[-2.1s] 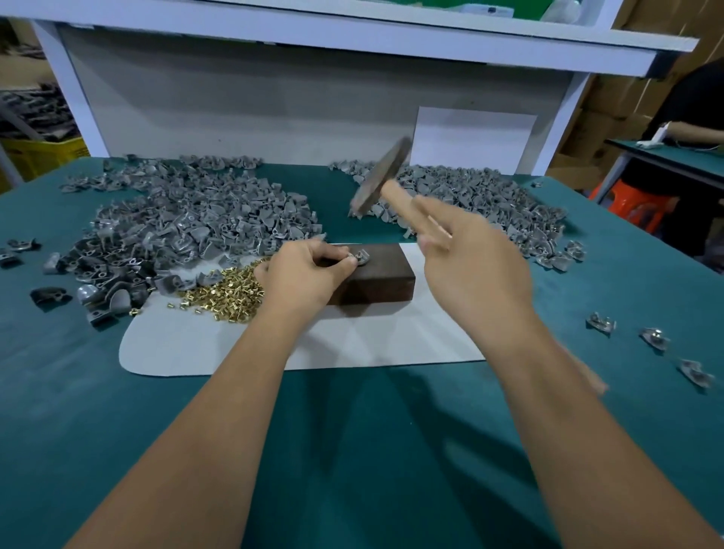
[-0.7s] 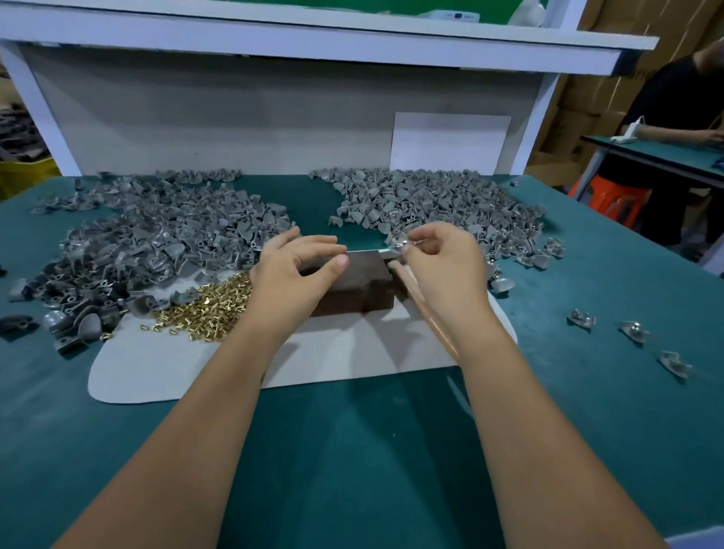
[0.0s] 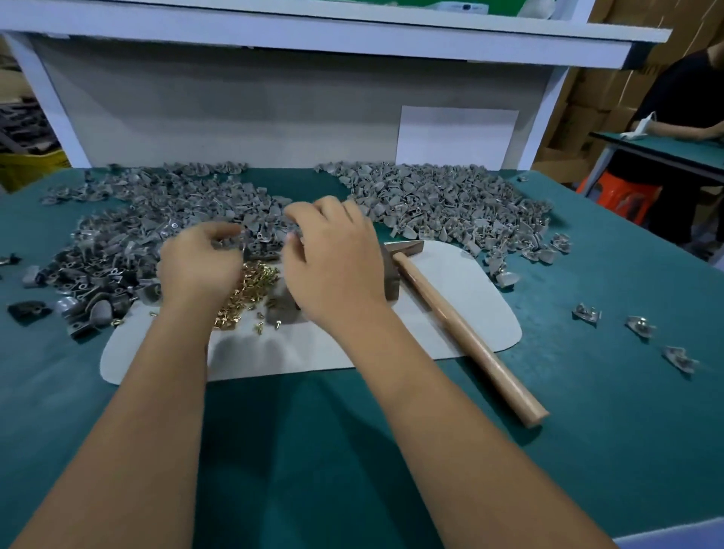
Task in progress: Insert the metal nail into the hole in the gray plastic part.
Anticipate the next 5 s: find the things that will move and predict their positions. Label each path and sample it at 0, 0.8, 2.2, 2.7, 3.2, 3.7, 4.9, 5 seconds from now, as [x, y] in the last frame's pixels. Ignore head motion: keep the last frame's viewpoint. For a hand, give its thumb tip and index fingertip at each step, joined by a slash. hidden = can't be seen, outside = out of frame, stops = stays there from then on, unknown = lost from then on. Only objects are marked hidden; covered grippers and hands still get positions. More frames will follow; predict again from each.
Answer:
gray plastic part: hidden hidden [320, 247] [331, 260] [332, 262] [342, 261] stops
left hand: [226, 253]/[238, 224] [208, 263]/[224, 242] [328, 254]/[333, 240] [320, 258]/[326, 247] [311, 258]/[328, 228] [332, 263]/[338, 251] [336, 262]/[337, 257] [334, 261]/[337, 257]
right hand: [295, 234]/[293, 212] [249, 317]/[254, 312] [377, 245]/[366, 235] [365, 239]/[364, 247] [355, 248]/[345, 246] [357, 256]/[348, 231] [351, 254]/[350, 216] [351, 254]/[350, 215]

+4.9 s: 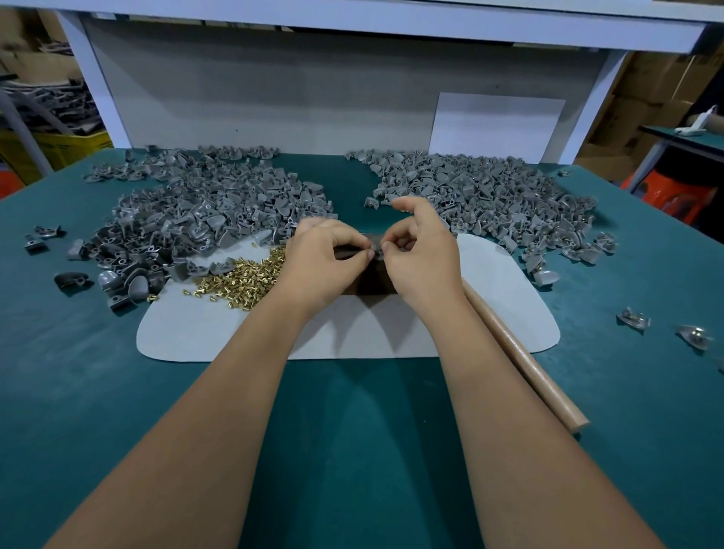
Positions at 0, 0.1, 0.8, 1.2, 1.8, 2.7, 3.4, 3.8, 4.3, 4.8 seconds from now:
left hand: [369, 250]/[370, 245] [368, 249]/[370, 246] [366, 251]/[368, 248] [367, 251]/[372, 249] [368, 249]/[372, 248] [367, 247]/[372, 246] [360, 247]/[367, 256] [355, 254]/[363, 231] [352, 249]/[361, 236] [372, 245]/[365, 239]
right hand: [385, 243]/[387, 203] [385, 243]/[387, 202] [388, 248]/[369, 209] [390, 245]/[378, 210] [385, 244]/[380, 246] [384, 242]/[380, 251] [382, 251]/[377, 253] [385, 244]/[372, 241] [382, 244]/[375, 246] [398, 246]/[380, 239]

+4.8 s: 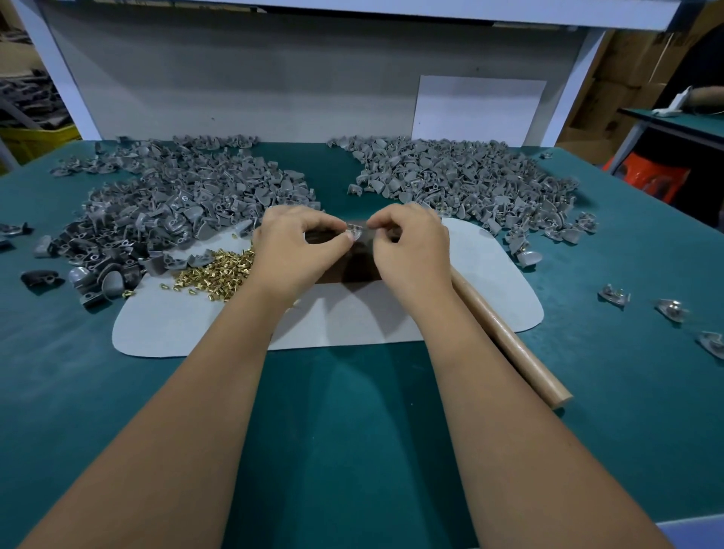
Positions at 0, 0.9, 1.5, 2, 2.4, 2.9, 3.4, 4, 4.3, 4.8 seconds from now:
hammer with wooden handle: [484, 316] [484, 316] [484, 316] [484, 316] [484, 316] [484, 316] [484, 316] [468, 290] [487, 262] [478, 223]
right hand: [381, 230]/[362, 224] [356, 226]/[351, 229] [354, 229]/[354, 235] [381, 209]/[362, 213] [370, 215]/[359, 219] [360, 229]/[357, 235] [359, 226]/[358, 236] [437, 274]/[447, 263] [469, 247]/[474, 234] [448, 214]/[440, 164]

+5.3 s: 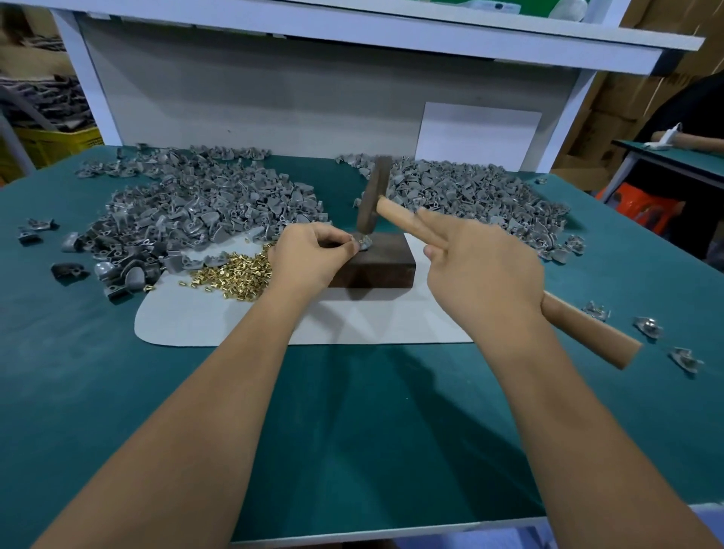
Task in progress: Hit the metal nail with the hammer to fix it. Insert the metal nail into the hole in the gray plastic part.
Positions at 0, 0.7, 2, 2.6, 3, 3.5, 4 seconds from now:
hammer with wooden handle: [464, 256] [462, 234] [466, 252] [454, 277] [454, 291] [456, 299] [456, 299]
gray plastic part: [363, 241] [364, 242] [363, 242] [360, 238] [357, 243] [359, 243] [382, 233]
small brass nail: [364, 239] [364, 240] [364, 240] [360, 236] [358, 239] [360, 239] [381, 231]
left hand: [358, 241]/[359, 242] [360, 241]/[359, 245] [358, 243]/[359, 241] [355, 236]/[358, 238] [352, 237]/[356, 239] [352, 237]/[356, 237] [370, 234]/[374, 223]
right hand: [431, 240]/[417, 199] [442, 224]/[428, 175] [435, 229]/[413, 181] [443, 272]/[445, 270] [434, 271]/[441, 270] [435, 261]/[444, 264] [395, 235]/[382, 226]

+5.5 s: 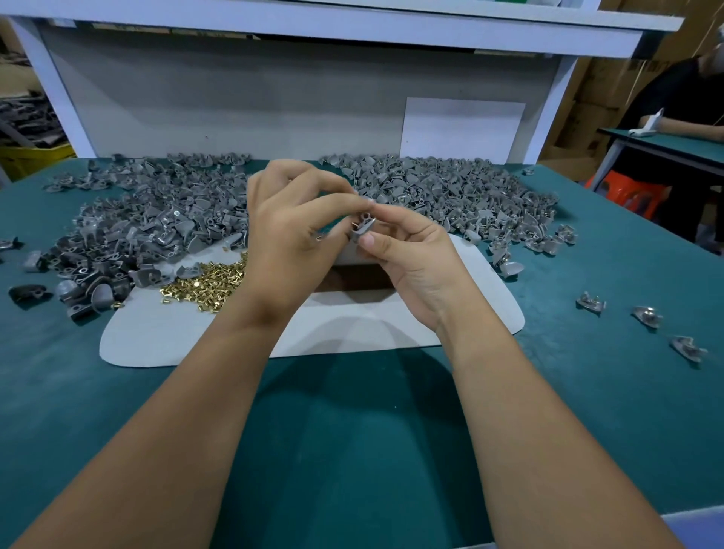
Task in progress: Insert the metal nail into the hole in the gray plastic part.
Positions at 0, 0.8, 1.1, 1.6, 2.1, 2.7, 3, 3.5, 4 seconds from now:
gray plastic part: [363, 224] [491, 236] [499, 250] [514, 275] stops
gray plastic part: hidden hidden hidden hidden [236, 218] [343, 229] [353, 224] [330, 218] [243, 214]
left hand: [351, 205]/[364, 199] [277, 210]/[288, 199] [207, 236]/[215, 208] [202, 256]/[223, 243] [246, 222]/[233, 204] [318, 209]/[325, 202] [340, 237]/[346, 213] [335, 220]/[345, 201] [246, 216]/[239, 206]
right hand: [360, 245]/[359, 208] [481, 236]/[490, 227] [452, 222]/[466, 196] [333, 267]/[325, 256] [338, 256]/[328, 245] [346, 239]/[337, 225] [353, 234]/[357, 218] [349, 238]/[349, 193] [264, 310]/[260, 309]

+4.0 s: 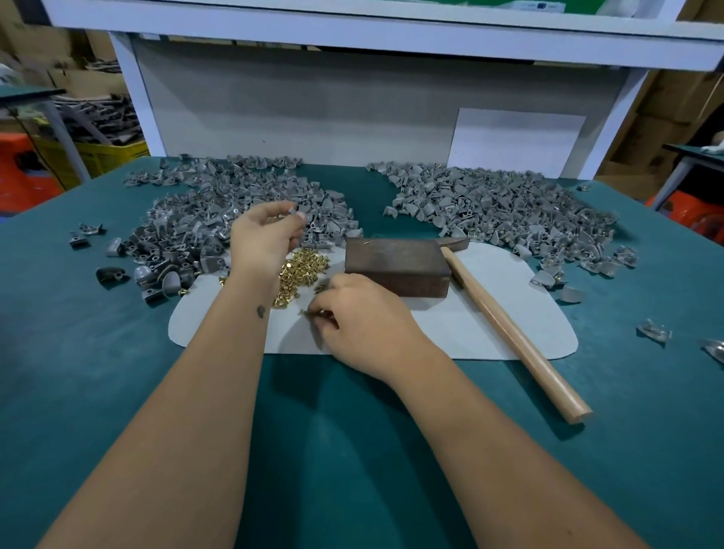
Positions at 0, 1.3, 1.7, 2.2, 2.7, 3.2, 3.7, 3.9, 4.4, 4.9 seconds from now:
gray plastic part: [299, 216] [398, 259] [397, 261] [397, 261] [397, 261] [395, 261] [394, 260] [395, 261] [390, 258] [397, 258]
left hand: [302, 218]/[296, 209] [388, 258]/[391, 255] stops
right hand: [315, 308]/[310, 308] [409, 242]/[400, 243] [401, 244]/[396, 247] [398, 245]/[394, 247] [401, 246]/[396, 250] [400, 250]/[391, 251] [399, 255]/[397, 261] [400, 254]/[399, 262] [396, 251]/[398, 258] [405, 244]/[393, 252]

